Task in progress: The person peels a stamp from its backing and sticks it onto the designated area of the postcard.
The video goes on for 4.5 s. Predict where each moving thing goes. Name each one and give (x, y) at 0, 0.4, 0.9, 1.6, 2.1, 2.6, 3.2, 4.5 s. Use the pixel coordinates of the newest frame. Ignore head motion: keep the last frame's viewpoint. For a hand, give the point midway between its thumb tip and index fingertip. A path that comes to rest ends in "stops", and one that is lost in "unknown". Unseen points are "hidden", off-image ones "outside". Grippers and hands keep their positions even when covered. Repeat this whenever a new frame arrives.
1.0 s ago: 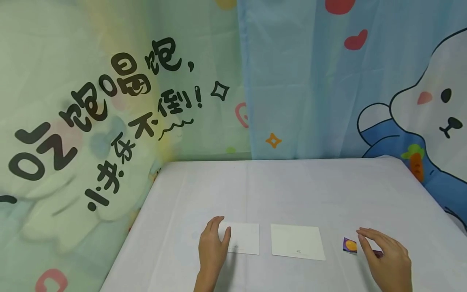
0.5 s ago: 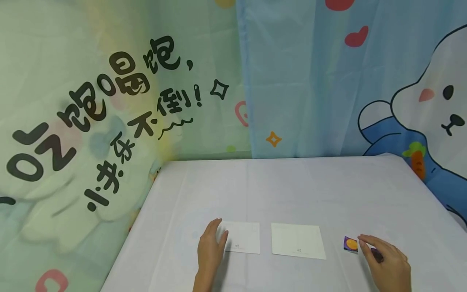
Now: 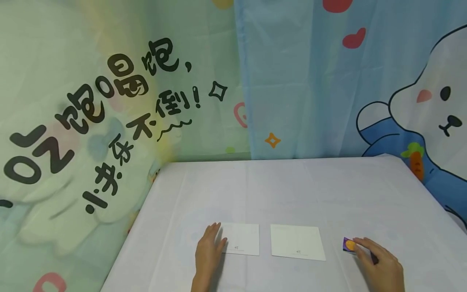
purple stamp with orange circle: (350, 245) (350, 245) (350, 245) (349, 247) (344, 249) (340, 251) (332, 255) (299, 245)
left hand: (233, 228) (235, 231) (235, 234) (236, 234) (236, 234) (241, 232) (252, 235) (298, 237)
right hand: (360, 240) (356, 241) (354, 243) (354, 247) (349, 249) (345, 249) (339, 247) (308, 237)

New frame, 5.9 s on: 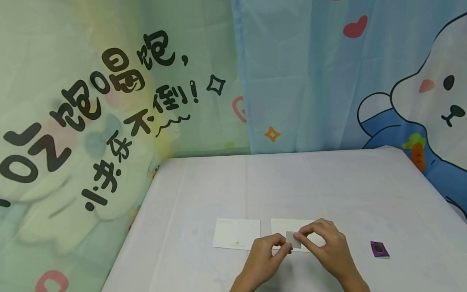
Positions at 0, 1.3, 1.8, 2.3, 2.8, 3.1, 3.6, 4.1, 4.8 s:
white stamp backing paper: hidden hidden hidden hidden hidden hidden (293, 235) (294, 231) (306, 223)
right hand: (305, 232) (298, 229) (296, 232) (296, 230) (299, 234) (298, 234) (302, 229) (305, 226) (318, 221)

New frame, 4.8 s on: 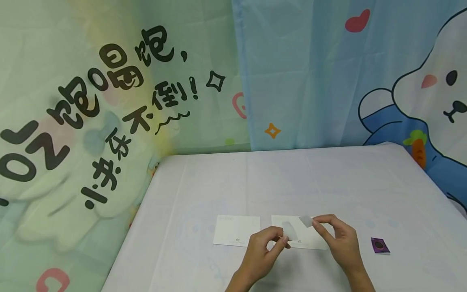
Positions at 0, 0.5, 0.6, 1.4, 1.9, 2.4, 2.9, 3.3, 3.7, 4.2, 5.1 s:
white stamp backing paper: (306, 221) (337, 211) (339, 212) (345, 226) (352, 228) stops
right hand: (319, 219) (347, 212) (350, 212) (357, 220) (365, 225) (370, 228) (369, 228) (371, 226) (367, 219) (321, 212) (294, 221)

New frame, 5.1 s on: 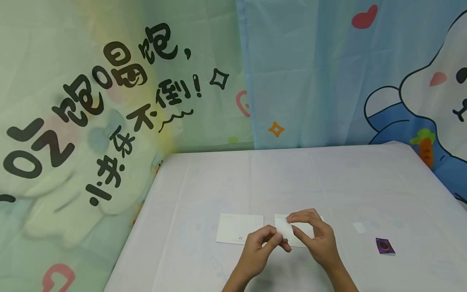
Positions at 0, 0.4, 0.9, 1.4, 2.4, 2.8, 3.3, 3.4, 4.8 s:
purple stamp with orange circle: (285, 228) (285, 229) (284, 229) (282, 230) (271, 220) (263, 209) (258, 213) (258, 217) (257, 222)
left hand: (291, 234) (291, 235) (286, 230) (281, 218) (273, 213) (265, 203) (262, 206) (262, 210) (261, 215)
right hand: (297, 220) (298, 223) (297, 224) (295, 229) (286, 220) (277, 210) (272, 217) (271, 219) (271, 225)

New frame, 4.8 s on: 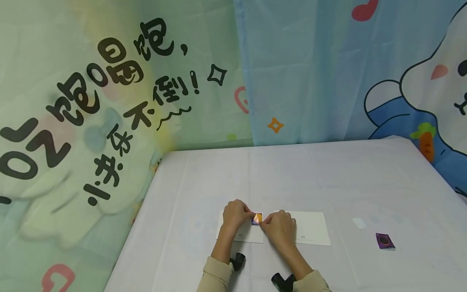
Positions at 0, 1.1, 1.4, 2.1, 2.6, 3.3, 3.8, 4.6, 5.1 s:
left hand: (261, 212) (260, 213) (260, 212) (258, 211) (256, 209) (241, 206) (242, 213) (243, 215) (247, 208)
right hand: (271, 221) (271, 222) (271, 222) (271, 222) (271, 221) (262, 214) (258, 219) (258, 220) (263, 214)

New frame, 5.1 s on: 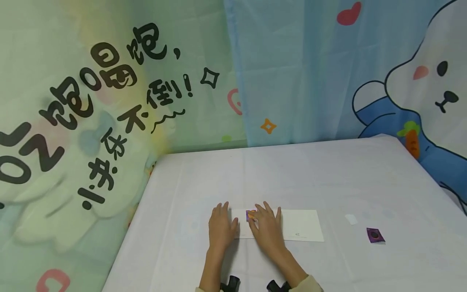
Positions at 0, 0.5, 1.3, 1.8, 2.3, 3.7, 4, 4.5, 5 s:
purple stamp with dark circle: (376, 235) (376, 235) (376, 235) (375, 236) (375, 237) (346, 248) (337, 241) (323, 231) (315, 232)
left hand: (242, 208) (272, 209) (297, 222) (298, 228) unknown
right hand: (257, 213) (291, 200) (380, 229) (381, 237) (380, 237) (352, 238) (342, 230) (332, 221) (323, 221)

